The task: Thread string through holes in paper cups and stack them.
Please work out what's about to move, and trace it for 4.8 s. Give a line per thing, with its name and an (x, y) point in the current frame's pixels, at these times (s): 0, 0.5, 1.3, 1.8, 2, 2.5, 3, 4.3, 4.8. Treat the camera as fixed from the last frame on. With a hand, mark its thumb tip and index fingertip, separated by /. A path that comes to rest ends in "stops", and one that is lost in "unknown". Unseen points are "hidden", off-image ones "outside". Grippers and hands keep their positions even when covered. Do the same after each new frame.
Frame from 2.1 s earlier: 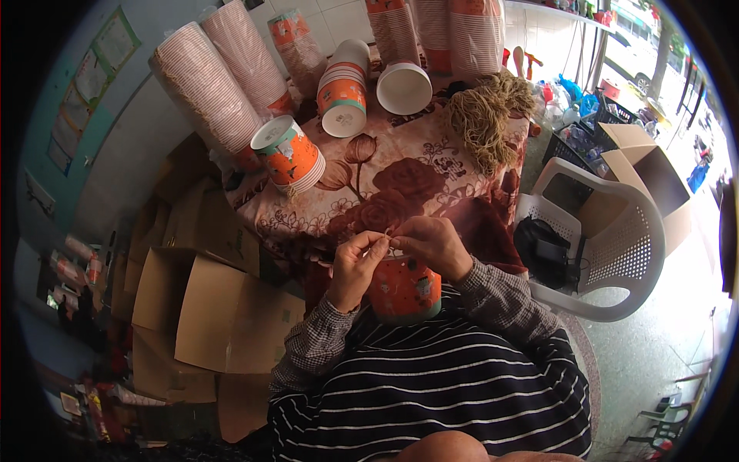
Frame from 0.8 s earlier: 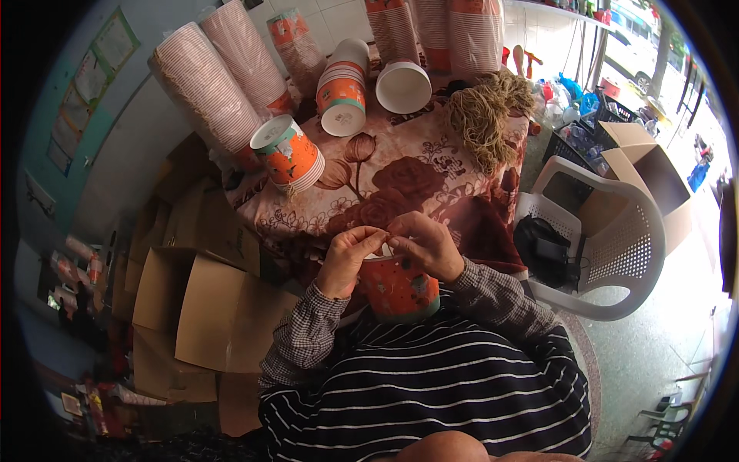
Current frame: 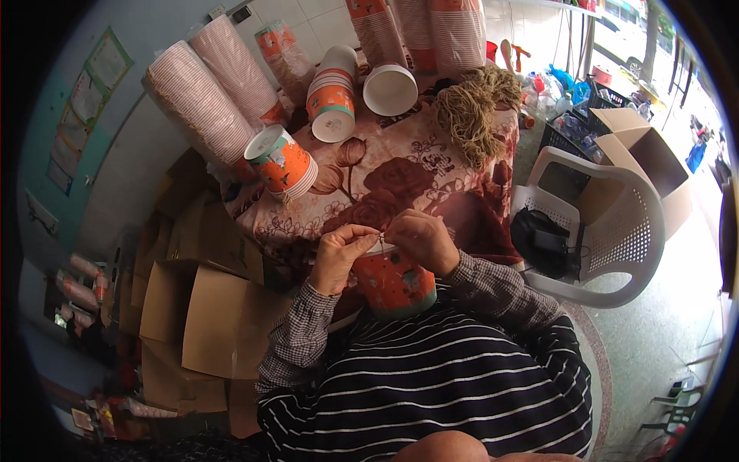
left hand: (373, 236)/(377, 232) (367, 226)/(372, 225) (355, 226)/(354, 220) (377, 235)/(378, 214) (378, 239)/(380, 225) (384, 240)/(381, 239) (391, 246)/(383, 243) (378, 254)/(372, 252) (377, 253)/(373, 250)
right hand: (393, 238)/(394, 234) (395, 234)/(395, 231) (397, 239)/(394, 232) (395, 245)/(393, 237) (394, 245)/(392, 238) (395, 234)/(393, 230) (401, 232)/(394, 219) (395, 217)/(392, 213) (391, 224)/(389, 221)

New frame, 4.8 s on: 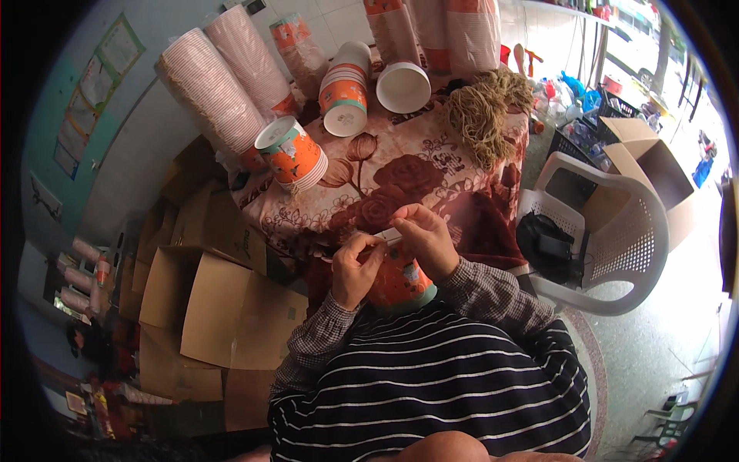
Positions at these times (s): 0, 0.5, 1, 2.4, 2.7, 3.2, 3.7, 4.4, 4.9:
orange paper cup with string handle: (401, 278) (397, 283) (369, 273) (271, 145) (271, 145) (276, 144) (284, 122) stops
left hand: (385, 247)/(381, 244) (384, 251)/(379, 249) (345, 263)/(342, 261) (325, 220)/(322, 211) (325, 220)/(323, 210) (325, 219)/(326, 210) (320, 224)/(321, 215) (345, 159)/(339, 149) (318, 134)/(330, 134)
right hand: (400, 218)/(399, 216) (410, 218)/(408, 216) (421, 283)/(410, 265) (276, 133)/(276, 128) (278, 138)/(279, 135) (282, 141)/(279, 136) (355, 176)/(355, 173) (371, 152)/(371, 155) (371, 131)/(371, 113)

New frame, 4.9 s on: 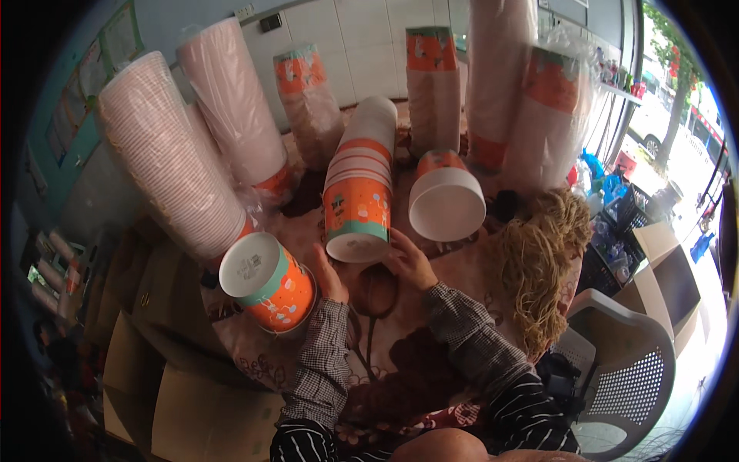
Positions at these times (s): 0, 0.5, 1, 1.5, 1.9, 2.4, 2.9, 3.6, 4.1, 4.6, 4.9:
orange paper cup with string handle: (357, 219) (365, 219) (380, 218) (373, 219) (349, 259) (446, 236) (408, 261) (416, 250) (407, 257) (401, 256) (395, 263)
left hand: (316, 246)/(332, 240) (333, 245)/(342, 239) (361, 209)/(352, 199) (374, 176)/(366, 172) (351, 166)/(334, 169) (340, 224)/(348, 213) (376, 279)/(376, 265) (361, 277)/(358, 259) (350, 278)/(343, 260) (350, 276)/(340, 268) (348, 275)/(338, 266)
right hand: (390, 259)/(394, 229) (393, 256)/(397, 226) (416, 239)/(416, 230) (396, 245)/(403, 225) (388, 274)/(386, 251) (463, 258)/(454, 257) (446, 258)/(436, 253) (430, 276)/(429, 254) (436, 265)/(436, 253) (445, 259)/(440, 251) (442, 260)/(437, 258)

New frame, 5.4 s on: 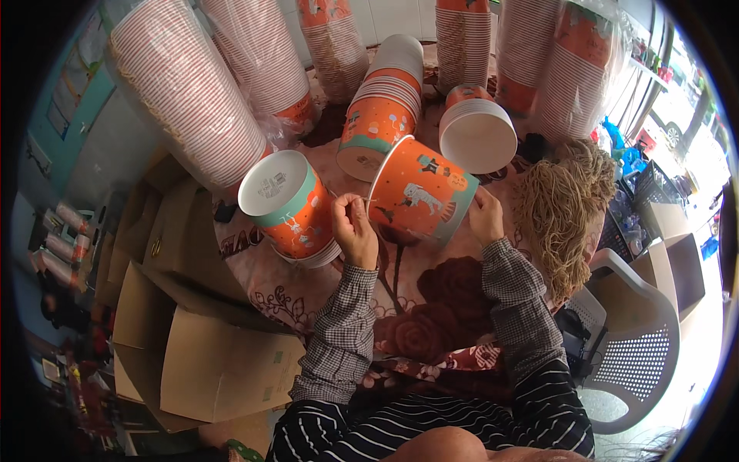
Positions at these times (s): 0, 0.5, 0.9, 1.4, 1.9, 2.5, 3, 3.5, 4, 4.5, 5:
orange paper cup with string handle: (423, 191) (446, 188) (482, 235) (458, 236) (454, 180) (414, 191) (428, 175) (193, 185) (279, 178) (298, 198) (285, 193)
left hand: (362, 198)/(360, 196) (400, 209)/(398, 204) (385, 199)/(403, 194) (394, 213)/(406, 212) (392, 204)/(391, 191) (350, 191)/(360, 191) (357, 194)/(375, 177) (376, 196)/(389, 184) (408, 198)/(413, 192) (402, 193)/(422, 191) (405, 192)/(419, 194)
right hand: (472, 192)/(467, 191) (487, 187)/(477, 179) (511, 195)/(502, 184) (507, 238)/(499, 225) (469, 195)/(470, 176) (472, 200)/(482, 168) (477, 226)/(485, 216) (187, 202)/(178, 184) (259, 162)/(272, 145) (298, 193)/(304, 187) (280, 192)/(287, 181)

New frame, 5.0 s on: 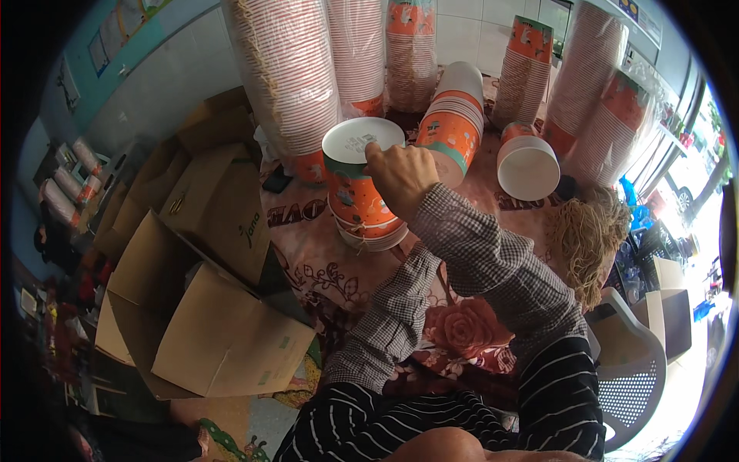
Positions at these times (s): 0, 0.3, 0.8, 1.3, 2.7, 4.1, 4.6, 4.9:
orange paper cup with string handle: (361, 174) (360, 182) (363, 185) (384, 176) stops
orange paper cup with string handle: (446, 144) (446, 144) (446, 144) (446, 144) (464, 144) (488, 169) (516, 174) (538, 205)
left hand: (459, 201)/(468, 205) (461, 204)/(470, 208) (462, 207)/(469, 206) (446, 197)/(462, 204) (439, 207)/(439, 199) (471, 122)/(462, 109) (461, 148)/(463, 145) (486, 204)/(486, 188)
right hand: (375, 169)/(383, 161) (372, 177)/(377, 171) (374, 185)/(382, 178) (458, 198)/(454, 206) (473, 165)/(480, 163) (487, 191)/(489, 185) (530, 193)/(523, 190) (525, 202)/(525, 191)

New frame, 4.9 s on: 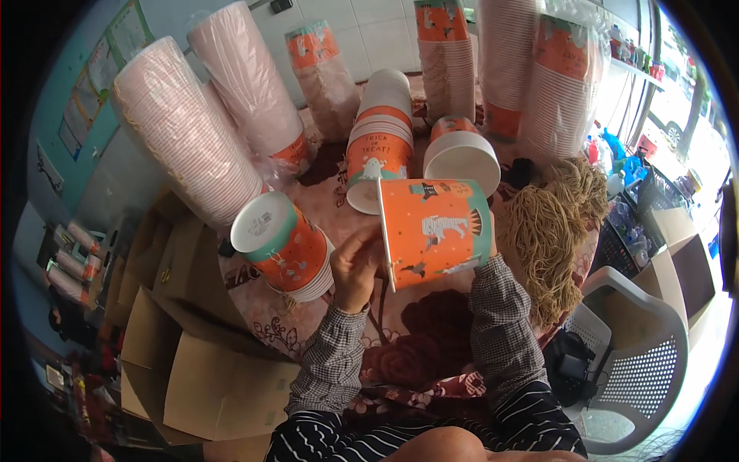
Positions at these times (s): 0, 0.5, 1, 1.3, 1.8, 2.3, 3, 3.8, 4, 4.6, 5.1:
orange paper cup with string handle: (435, 231) (432, 214) (423, 213) (422, 216) (380, 195) (403, 200) (393, 197) (403, 223) (403, 225) (401, 224) (400, 220)
left hand: (381, 242)/(382, 221) (381, 259)/(380, 237) (375, 255)/(365, 246) (365, 256)/(359, 247) (385, 254)/(392, 247) (387, 253)/(391, 250) (361, 244)/(369, 241) (348, 242)/(357, 238) (345, 246)/(354, 241) (350, 234)/(345, 215) (341, 231)/(346, 226)
right hand: (459, 214)/(457, 200) (478, 207)/(479, 191) (469, 208)/(474, 196) (464, 211)/(468, 199) (482, 192)/(455, 191) (461, 203)/(447, 203) (469, 201)/(455, 203) (464, 212)/(461, 206) (462, 209)/(457, 206) stops

